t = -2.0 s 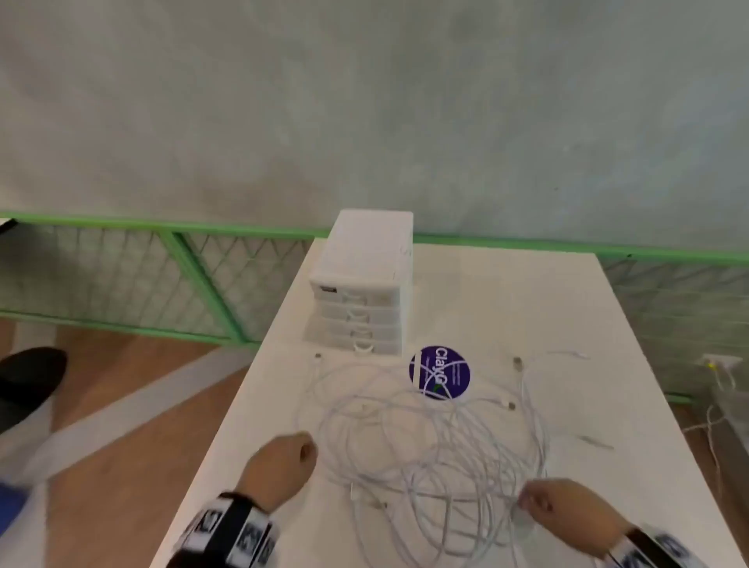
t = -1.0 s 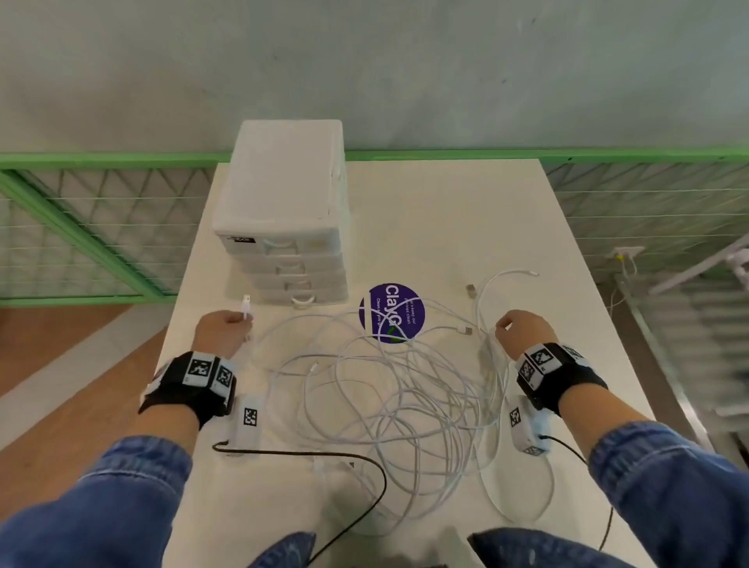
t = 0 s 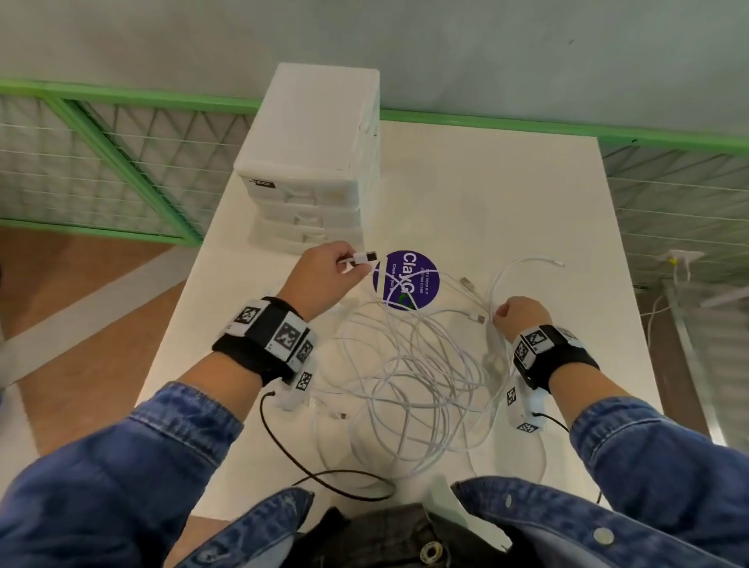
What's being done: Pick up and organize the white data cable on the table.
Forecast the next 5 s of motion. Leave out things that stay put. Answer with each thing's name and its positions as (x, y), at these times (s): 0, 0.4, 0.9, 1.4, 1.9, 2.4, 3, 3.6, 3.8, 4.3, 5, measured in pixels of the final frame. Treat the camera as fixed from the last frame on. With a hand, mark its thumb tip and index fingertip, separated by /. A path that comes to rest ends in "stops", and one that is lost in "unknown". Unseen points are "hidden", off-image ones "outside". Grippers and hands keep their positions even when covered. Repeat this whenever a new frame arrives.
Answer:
bunch of white data cables: (407, 377) (440, 375) (429, 365) (400, 362) (396, 368) (387, 371) (378, 375) (389, 401) (387, 406) (391, 377) (399, 369)
left hand: (368, 262)/(356, 269) (453, 315)/(444, 305) (418, 264)/(410, 277) (383, 225)/(396, 244) (355, 263)/(367, 278) (330, 374)/(298, 377) (333, 425)/(315, 432) (353, 381)/(341, 375) (364, 369)/(350, 379) (364, 290)/(372, 301) (417, 222)/(441, 225)
right hand: (499, 315)/(502, 321) (497, 317)/(502, 315) (525, 255)/(520, 265) (521, 276)/(537, 294) (526, 271)/(523, 288) (491, 325)/(491, 341) (447, 350)/(451, 352) (412, 371)/(419, 360) (388, 378)/(413, 402) (447, 290)/(432, 288) (443, 229)/(439, 232)

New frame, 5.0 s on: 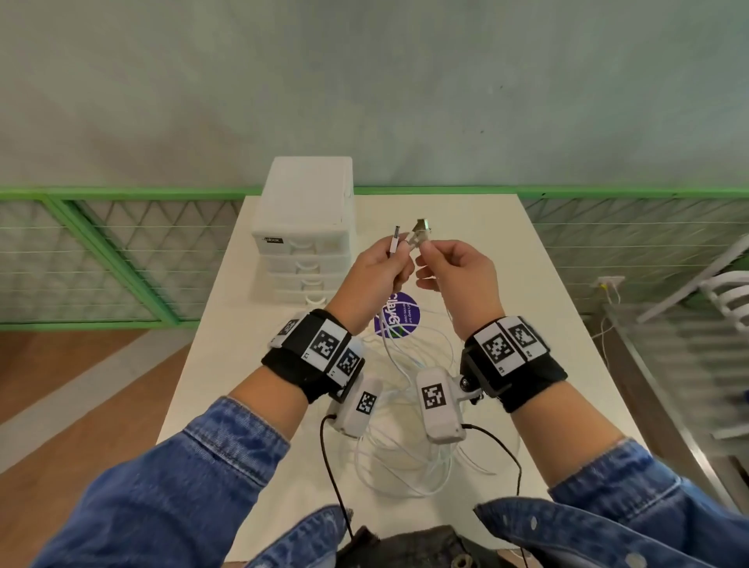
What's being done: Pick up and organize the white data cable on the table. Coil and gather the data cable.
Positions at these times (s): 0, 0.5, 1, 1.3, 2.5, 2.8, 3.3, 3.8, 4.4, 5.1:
bunch of white data cables: (404, 365) (403, 369) (411, 371) (412, 369) (428, 363) (438, 347) (435, 294) (435, 329) (412, 311) (451, 319)
left hand: (405, 243)/(421, 242) (417, 237)/(412, 255) (395, 219)/(408, 240) (403, 220)/(416, 237) (411, 270)/(420, 300) (416, 245)/(406, 285) (373, 121)/(388, 178) (429, 172)/(421, 217) (358, 157)/(383, 172) (431, 212)/(429, 257)
right hand: (423, 245)/(421, 248) (409, 262)/(402, 258) (393, 268)/(396, 264) (389, 297)/(384, 273) (418, 278)/(409, 289) (438, 255)/(437, 264) (435, 332)/(436, 340) (436, 226)/(430, 195) (385, 318)/(390, 323) (448, 245)/(446, 259)

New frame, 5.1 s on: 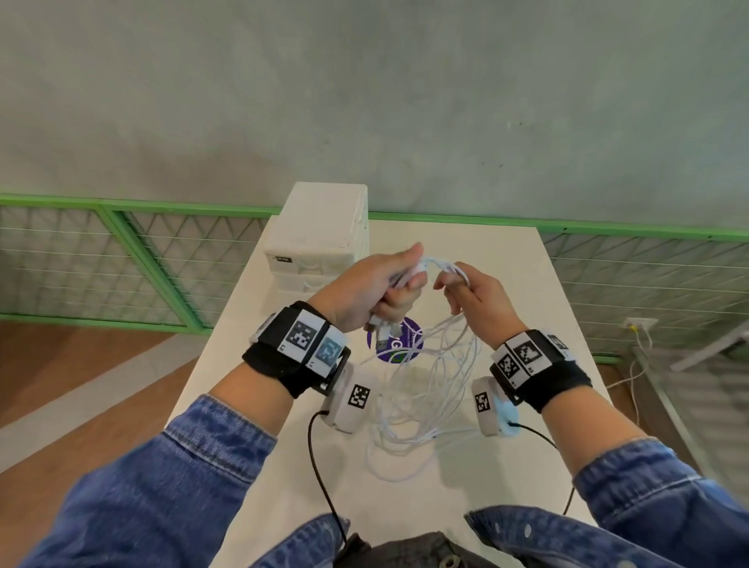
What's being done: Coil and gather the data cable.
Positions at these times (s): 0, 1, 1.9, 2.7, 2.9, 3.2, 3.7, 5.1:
bunch of white data cables: (435, 349) (390, 325) (419, 329) (430, 357) (435, 369) (426, 315) (413, 309) (389, 328)
left hand: (419, 244)/(412, 287) (368, 204)/(371, 222) (366, 221)/(356, 255) (413, 233)/(395, 267) (414, 285)/(394, 320) (424, 245)/(427, 299) (400, 191)/(417, 242) (389, 268)/(378, 285)
right hand: (442, 276)/(438, 289) (390, 333)/(395, 346) (469, 322)/(462, 341) (430, 280)/(414, 287) (446, 276)/(438, 283) (440, 280)/(424, 282) (408, 317)/(406, 328) (392, 332)/(399, 340)

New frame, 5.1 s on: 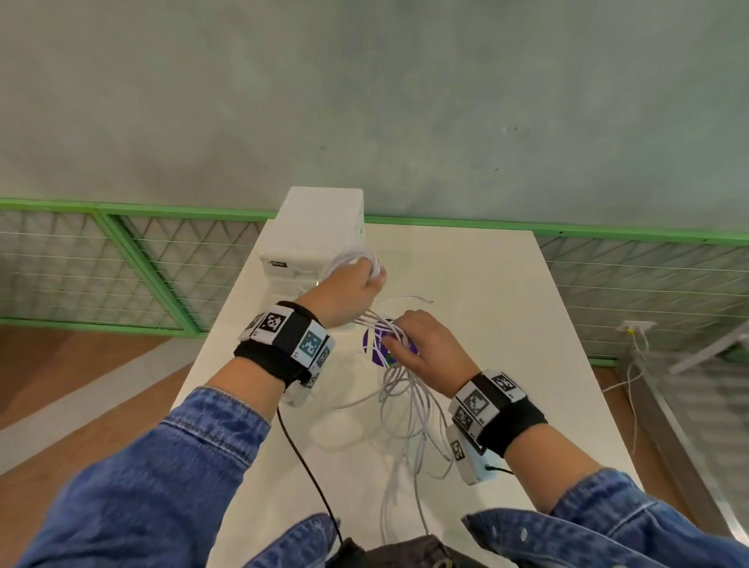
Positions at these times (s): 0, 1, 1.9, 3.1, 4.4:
bunch of white data cables: (384, 334) (412, 313) (401, 321) (379, 311) (417, 323)
left hand: (383, 273)/(373, 290) (383, 280)/(353, 289) (394, 274)/(363, 285) (347, 231)/(325, 257) (423, 284)/(388, 296)
right hand: (386, 338)/(393, 345) (512, 295)/(501, 295) (426, 335)/(419, 316) (433, 375)/(415, 350) (425, 326)/(410, 321)

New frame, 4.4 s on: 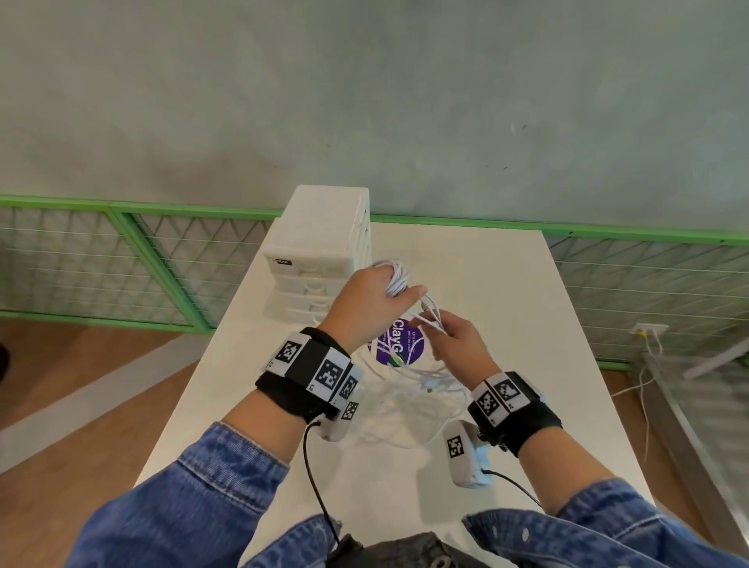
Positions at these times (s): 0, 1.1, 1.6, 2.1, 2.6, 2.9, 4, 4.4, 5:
bunch of white data cables: (419, 322) (419, 359) (411, 348) (411, 351) (400, 321) (406, 321) (411, 323) (409, 326) (396, 349)
left hand: (425, 283)/(389, 294) (434, 343)/(405, 352) (422, 279)/(397, 319) (427, 265)/(410, 311) (369, 229)/(368, 272) (383, 246)/(372, 283) (412, 338)/(401, 333) (410, 334)/(402, 334) (385, 308)/(376, 329)
right hand: (428, 325)/(413, 320) (445, 321)/(424, 312) (425, 313)/(406, 309) (410, 332)/(404, 333) (412, 344)/(424, 325) (428, 333)/(443, 309) (417, 324)/(424, 296) (429, 305)/(414, 296) (472, 318)/(460, 313)

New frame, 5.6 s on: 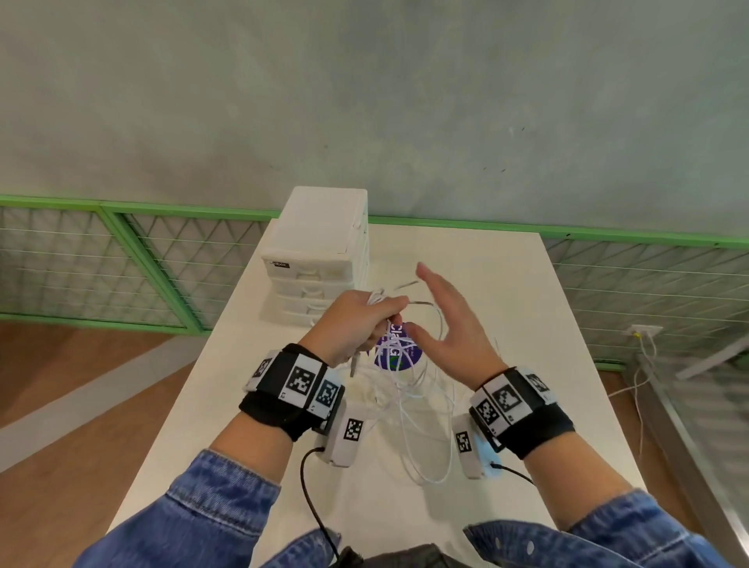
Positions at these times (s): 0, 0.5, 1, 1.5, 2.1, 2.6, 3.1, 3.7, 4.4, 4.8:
bunch of white data cables: (396, 345) (397, 314) (403, 302) (383, 281) (351, 272) (368, 338) (401, 341) (386, 306) (407, 299) (415, 296)
left hand: (405, 296)/(397, 323) (387, 245)/(410, 290) (379, 218)/(418, 251) (341, 213)/(362, 240) (315, 200)/(325, 200) (369, 294)/(361, 305) (415, 331)/(386, 330) (351, 247)/(335, 274) (371, 252)/(363, 275) (425, 274)/(407, 298)
right hand: (407, 322)/(416, 266) (404, 321)/(398, 331) (397, 338)/(402, 357) (439, 311)/(433, 310) (387, 379)/(394, 375) (407, 344)/(398, 348) (432, 334)/(428, 335) (451, 352)/(455, 359) (480, 322)/(480, 304) (440, 287)/(423, 273)

